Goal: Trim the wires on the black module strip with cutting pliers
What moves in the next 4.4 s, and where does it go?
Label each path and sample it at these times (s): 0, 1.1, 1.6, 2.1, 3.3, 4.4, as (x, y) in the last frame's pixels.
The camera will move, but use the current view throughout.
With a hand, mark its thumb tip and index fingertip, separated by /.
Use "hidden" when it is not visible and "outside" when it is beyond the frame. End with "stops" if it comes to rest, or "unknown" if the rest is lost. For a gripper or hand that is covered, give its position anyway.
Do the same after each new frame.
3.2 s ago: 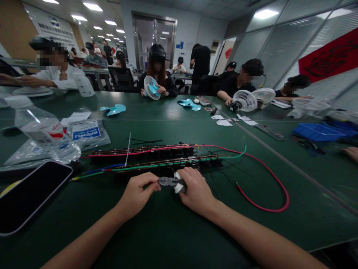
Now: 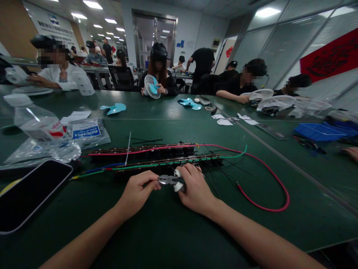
left hand: (157, 180)/(161, 187) (157, 181)/(161, 188) (157, 181)/(160, 188) (157, 181)/(160, 187) (160, 186)/(159, 189) (159, 187)/(158, 189)

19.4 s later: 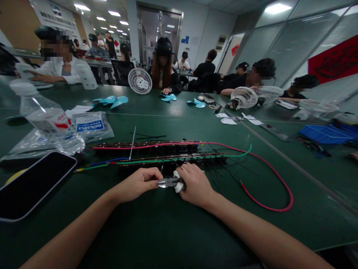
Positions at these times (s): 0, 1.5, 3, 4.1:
white-handled cutting pliers: (172, 182) (176, 210) (176, 178) (174, 177)
left hand: (163, 184)/(162, 186) (159, 174)/(158, 177) (160, 175)/(158, 176) (160, 179)/(159, 181)
right hand: (180, 183)/(178, 177) (175, 220)/(175, 195) (181, 182)/(179, 174) (180, 181)/(177, 169)

